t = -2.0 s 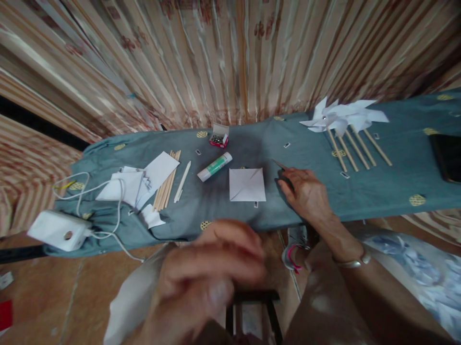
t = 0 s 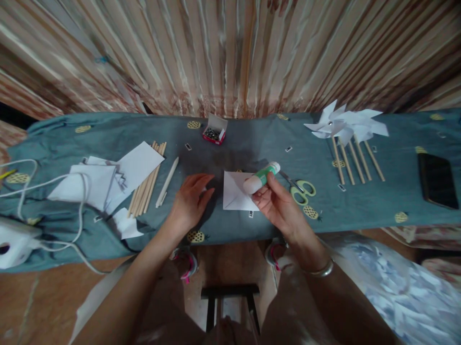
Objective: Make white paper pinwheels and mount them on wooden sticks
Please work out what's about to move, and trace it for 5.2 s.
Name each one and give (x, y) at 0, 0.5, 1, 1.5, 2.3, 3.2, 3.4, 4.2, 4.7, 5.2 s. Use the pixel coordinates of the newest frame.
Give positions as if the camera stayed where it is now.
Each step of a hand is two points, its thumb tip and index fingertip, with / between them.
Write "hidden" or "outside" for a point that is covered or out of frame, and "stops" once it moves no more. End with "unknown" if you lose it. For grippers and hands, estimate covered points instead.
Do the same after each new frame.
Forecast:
green and white glue stick: (262, 177) (276, 174) (263, 184) (268, 188) (263, 178) (256, 176) (255, 177) (250, 180) (254, 182) (258, 178)
left hand: (212, 188)/(216, 179) (231, 204)/(236, 190) (254, 208)/(246, 179) (250, 200)/(249, 190) (244, 220)/(247, 201) (246, 222)/(250, 200) stops
right hand: (267, 172)/(258, 180) (270, 177)/(270, 178) (253, 184)/(257, 190) (262, 193)/(263, 193) (250, 183)/(257, 187) (244, 186)/(253, 182) (244, 187)/(252, 183) (240, 190)/(249, 190) (243, 192)/(252, 190) (244, 189)/(254, 186)

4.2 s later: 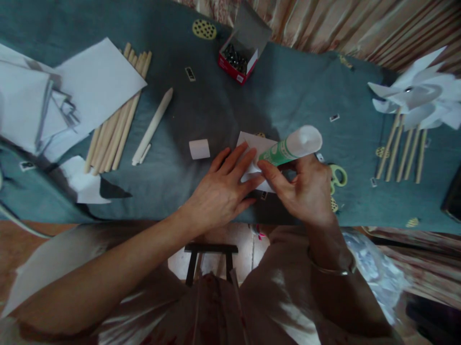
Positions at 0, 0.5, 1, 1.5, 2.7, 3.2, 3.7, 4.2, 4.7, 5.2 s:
green and white glue stick: (286, 150) (289, 154) (296, 150) (295, 147) (286, 152) (295, 151) (292, 146) (286, 149) (287, 153) (291, 153)

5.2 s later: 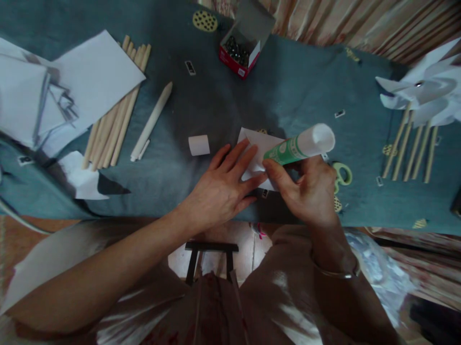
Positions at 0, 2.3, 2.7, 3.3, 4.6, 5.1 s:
green and white glue stick: (294, 149) (346, 153) (343, 154) (319, 160) (299, 165) (284, 166)
white glue stick cap: (199, 146) (199, 146) (199, 146) (228, 159) (255, 176) (247, 176)
white paper square with diagonal cuts: (259, 158) (274, 168) stops
right hand: (266, 162)/(276, 162) (346, 151)/(317, 163) (349, 145)/(322, 162) (340, 153)/(306, 159) (312, 167)/(295, 165) (291, 169)/(278, 165)

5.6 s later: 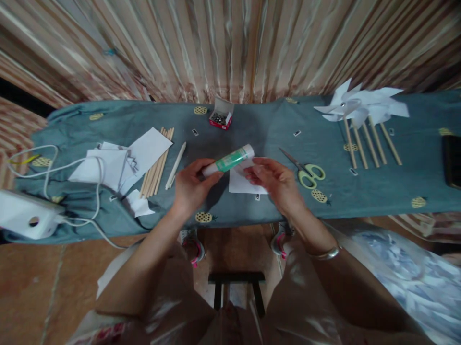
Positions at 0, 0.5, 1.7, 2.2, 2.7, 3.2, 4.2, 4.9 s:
green and white glue stick: (231, 160) (214, 157) stops
white glue stick cap: (209, 171) hidden (196, 168) stops
white paper square with diagonal cuts: (249, 176) (249, 176) (251, 174) (255, 184) (252, 183) stops
left hand: (221, 172)/(217, 165) (225, 180)/(218, 157) (253, 192)/(249, 194) (254, 207)/(257, 201) (255, 204)/(259, 200) (254, 200)/(258, 199) (251, 197)/(257, 197) (250, 197)/(256, 197)
right hand: (252, 167)/(252, 165) (272, 185)/(263, 180) (270, 194)/(262, 187) (263, 198)/(260, 200) (259, 192)/(257, 195) (259, 193)/(260, 191) (261, 193)/(257, 191) (261, 196)/(248, 191)

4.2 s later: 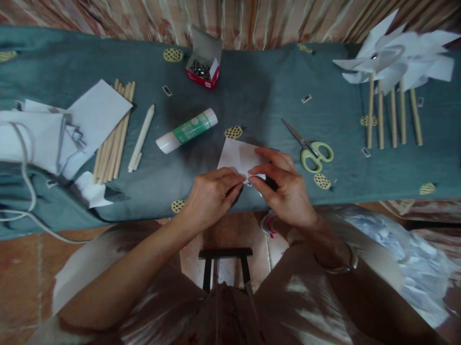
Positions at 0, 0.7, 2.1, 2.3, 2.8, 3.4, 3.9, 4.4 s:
white paper square with diagonal cuts: (242, 164) (242, 163) (236, 167) (237, 167) (236, 165) (246, 174) stops
left hand: (241, 184)/(247, 183) (239, 184)/(247, 183) (233, 182)/(236, 178) (243, 194)/(242, 186) (241, 193)/(238, 192) (246, 201)/(243, 197) (246, 202)/(249, 197) (247, 199)/(249, 196)
right hand: (253, 178)/(248, 176) (253, 183)/(236, 176) (270, 168)/(258, 159) (270, 172)/(258, 162) (274, 182)/(257, 168) (257, 185)/(252, 186) (254, 180)/(252, 186) (252, 179)/(252, 186)

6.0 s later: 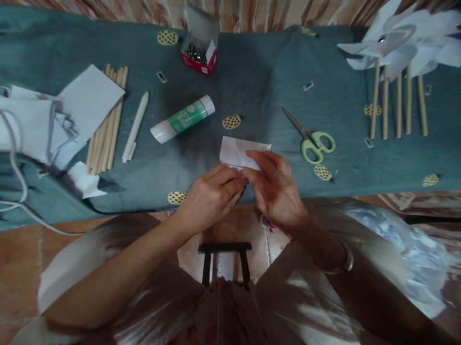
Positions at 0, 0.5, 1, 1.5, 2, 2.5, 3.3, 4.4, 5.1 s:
white paper square with diagonal cuts: (243, 161) (243, 160) (244, 161) (244, 163) (245, 162) (242, 163) (245, 167) stops
left hand: (245, 188)/(246, 187) (244, 188)/(248, 186) (244, 188)/(246, 187) (243, 190)/(248, 184) (232, 184)/(239, 179) (239, 189)/(241, 181) (238, 193)/(236, 193) (243, 202)/(250, 196) (244, 199)/(250, 192)
right hand: (254, 180)/(240, 175) (253, 179)/(241, 172) (252, 181)/(237, 171) (270, 165)/(261, 142) (270, 156)/(262, 146) (273, 165)/(262, 161) (270, 193)/(257, 177) (254, 179)/(254, 185) (252, 179)/(254, 182)

